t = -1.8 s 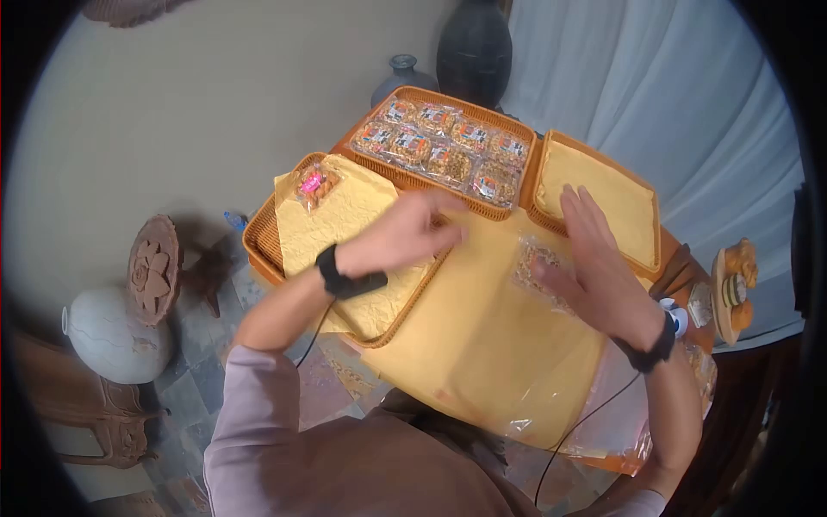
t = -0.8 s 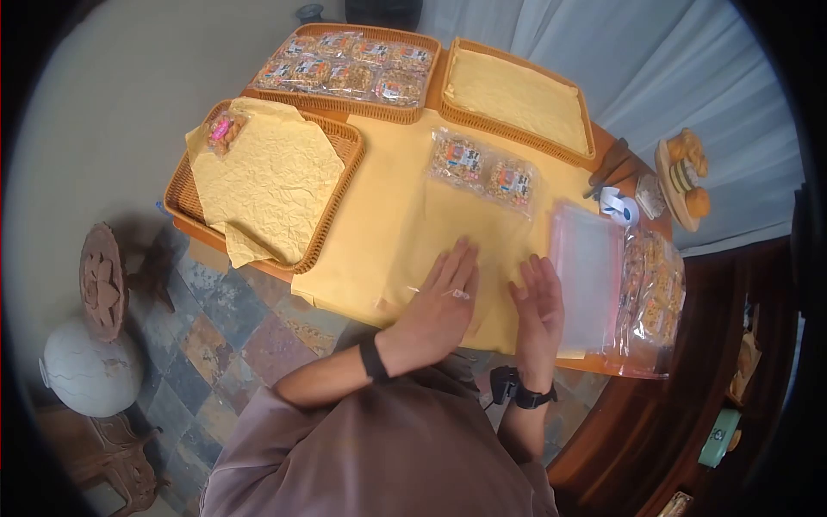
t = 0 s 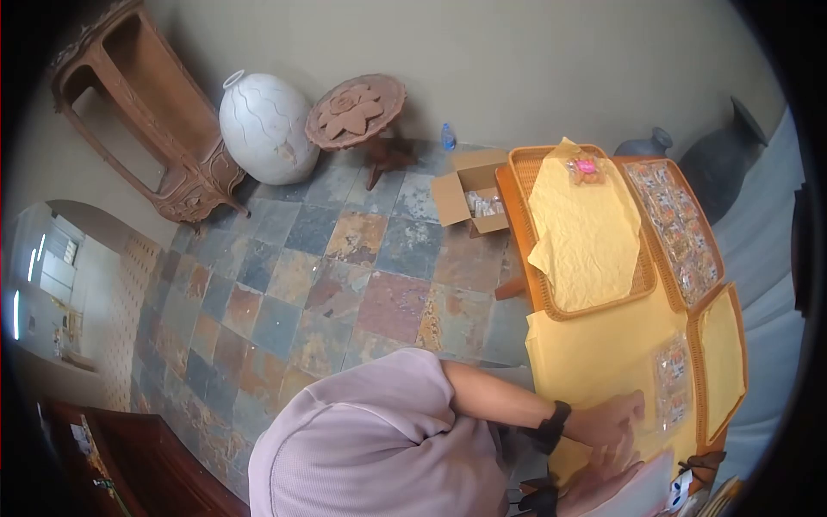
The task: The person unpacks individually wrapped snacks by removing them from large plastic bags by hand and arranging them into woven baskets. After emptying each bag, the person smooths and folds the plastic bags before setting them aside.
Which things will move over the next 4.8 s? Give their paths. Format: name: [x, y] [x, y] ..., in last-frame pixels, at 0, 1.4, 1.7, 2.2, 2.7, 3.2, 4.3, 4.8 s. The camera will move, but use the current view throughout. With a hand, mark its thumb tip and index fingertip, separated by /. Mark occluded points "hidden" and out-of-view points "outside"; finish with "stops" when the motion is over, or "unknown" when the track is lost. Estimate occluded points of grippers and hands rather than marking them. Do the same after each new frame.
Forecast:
wrapped round nut snack: [671, 362] [684, 365] [682, 363] [646, 394] [641, 382] [643, 371] [563, 379] [681, 179]
large clear plastic bag: [620, 388] [649, 403] [644, 403] [620, 413] [615, 404] [616, 404] [604, 400] [606, 401]
left hand: [619, 425]/[638, 416] [678, 379]/[669, 389] [670, 380]/[664, 385] [630, 405]/[627, 411] [621, 387]/[628, 390] [633, 370]/[626, 382] [549, 357]/[568, 351] [681, 170]/[681, 164]
right hand: [636, 458]/[635, 441] [617, 451]/[619, 435] [616, 453]/[616, 436] [613, 455]/[620, 442] [590, 452]/[626, 452] [630, 434]/[662, 428] [603, 457]/[635, 459] [581, 464]/[611, 467]

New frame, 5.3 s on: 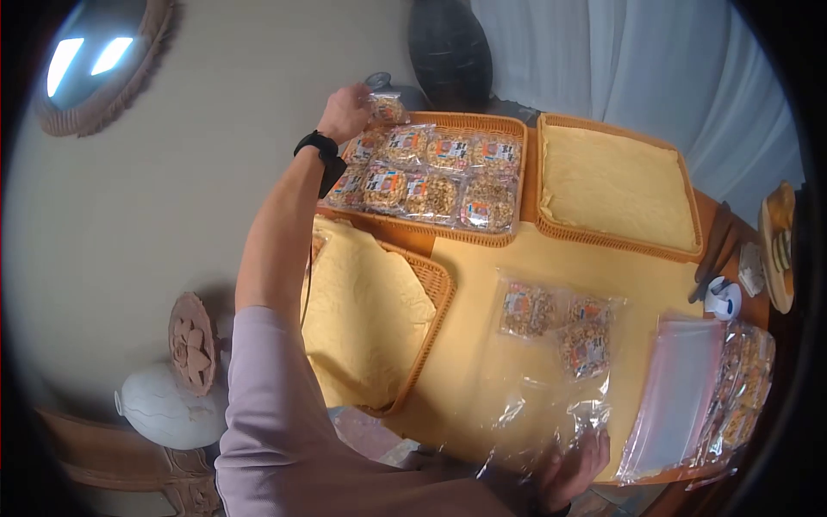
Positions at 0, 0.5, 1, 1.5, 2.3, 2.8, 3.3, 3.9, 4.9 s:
wrapped round nut snack: [587, 350] [587, 350] [587, 350] [587, 350] [587, 350] [587, 350] [593, 356] [596, 369] [523, 475]
left hand: [365, 101]/[366, 90] [367, 115]/[369, 109] [369, 116]/[368, 106] [379, 128]/[376, 109] [507, 471]/[540, 438] [569, 398]/[552, 364] [589, 387]/[562, 360] [578, 370]/[565, 364] [500, 472]/[495, 463]
right hand: [558, 452]/[589, 435] [555, 450]/[587, 435] [557, 452]/[588, 437] [558, 453]/[586, 437] [570, 476]/[597, 453] unknown

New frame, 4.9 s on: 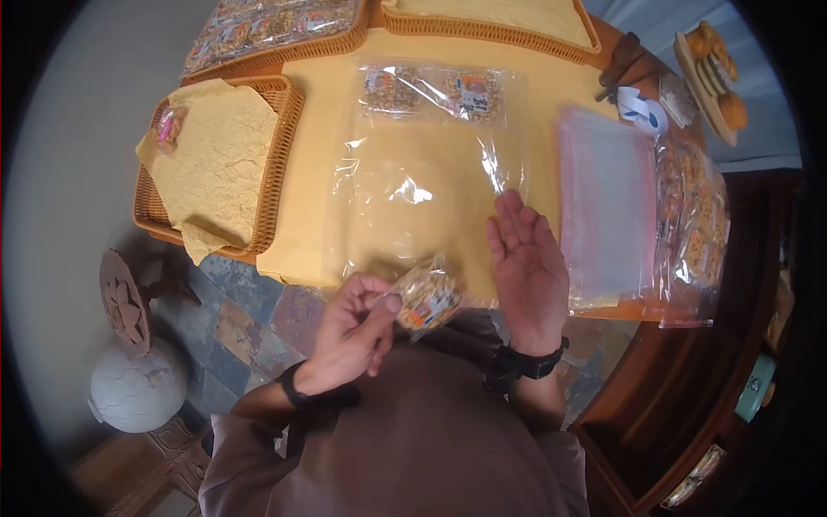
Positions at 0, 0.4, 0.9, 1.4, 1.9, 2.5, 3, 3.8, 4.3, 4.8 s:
wrapped round nut snack: [425, 296] [363, 369] [97, 182] [190, 167] outside outside outside stops
left hand: [396, 298]/[389, 289] [318, 330]/[317, 335] [66, 209]/[75, 214] [121, 154]/[137, 149] outside outside outside outside outside [256, 60]/[273, 46]
right hand: [548, 225]/[531, 210] [546, 223]/[529, 214] [346, 366]/[324, 333] [388, 334]/[369, 284] [487, 289]/[519, 254] [481, 275]/[508, 246] [476, 269]/[506, 242] [480, 262]/[510, 234] [483, 273]/[511, 244] [473, 272]/[506, 247]

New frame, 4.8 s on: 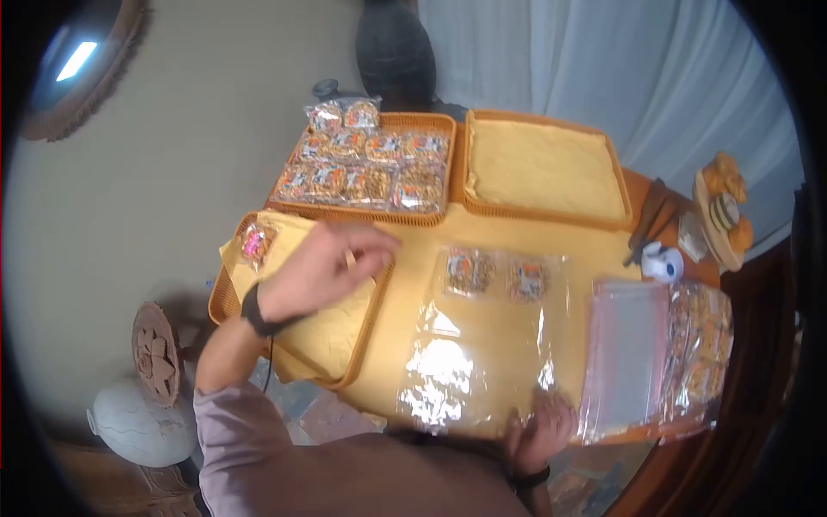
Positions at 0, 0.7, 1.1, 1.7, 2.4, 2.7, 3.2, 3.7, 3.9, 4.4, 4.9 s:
wrapped round nut snack: [469, 271] [469, 271] [469, 271] [469, 271] [469, 271] [488, 265] [484, 309] [485, 321] [476, 328] [457, 375] [427, 437]
large clear plastic bag: [486, 343] [486, 343] [486, 343] [482, 334] [491, 321] [492, 318] [496, 319] [490, 321] [485, 324] [474, 336] [470, 338]
left hand: [380, 254]/[392, 243] [480, 453]/[495, 434] [467, 449]/[457, 418] [502, 366]/[485, 323] [500, 351]/[490, 292] [499, 344]/[488, 280] [505, 361]/[499, 313] [494, 365]/[494, 329] [482, 364]/[490, 330] [468, 434]/[486, 395] [421, 452]/[438, 425]
right hand: [514, 415]/[540, 398] [516, 430]/[544, 404] [508, 431]/[543, 410] [505, 420]/[540, 397] stops

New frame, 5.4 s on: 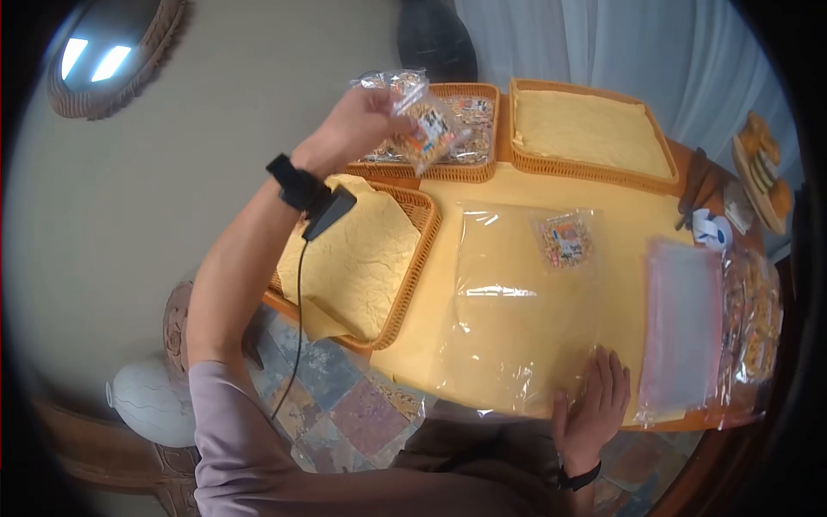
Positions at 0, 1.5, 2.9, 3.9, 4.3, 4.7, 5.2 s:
wrapped round nut snack: [424, 132] [444, 85] stops
wrapped round nut snack: [566, 240] [566, 240] [566, 240] [566, 240] [566, 240] [569, 275] [562, 344]
large clear plastic bag: [522, 310] [522, 310] [522, 310] [522, 310] [514, 289] [526, 296] [532, 287]
left hand: [414, 127]/[411, 113] [434, 74]/[442, 70] [640, 220]/[636, 195] [548, 378]/[555, 328] [572, 319]/[566, 264] [578, 321]/[572, 278] [559, 350]/[546, 319]
right hand: [563, 393]/[595, 361] [569, 385]/[593, 360] [573, 376]/[594, 352] [575, 398]/[575, 389] [555, 417]/[568, 392] [561, 324]/[596, 276] [576, 305]/[604, 271]

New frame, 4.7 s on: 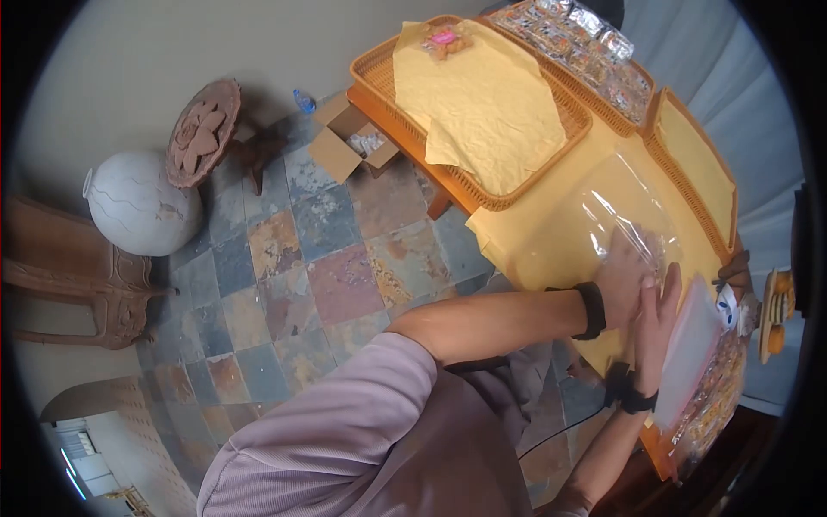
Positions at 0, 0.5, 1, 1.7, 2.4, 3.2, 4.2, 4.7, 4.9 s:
wrapped round nut snack: [638, 252] [618, 300] [583, 359] [586, 294] [666, 73] [647, 62] [644, 69] [656, 74] [656, 74]
large clear plastic bag: [601, 246] [606, 242] [598, 256] [578, 253] stops
left hand: [642, 290]/[654, 253] [625, 302]/[627, 270] [562, 369]/[590, 315] [589, 288]/[601, 267] [663, 67]/[668, 54] [644, 55]/[643, 45] [635, 64]/[643, 54] [641, 51]/[657, 42] [646, 77]/[662, 70]

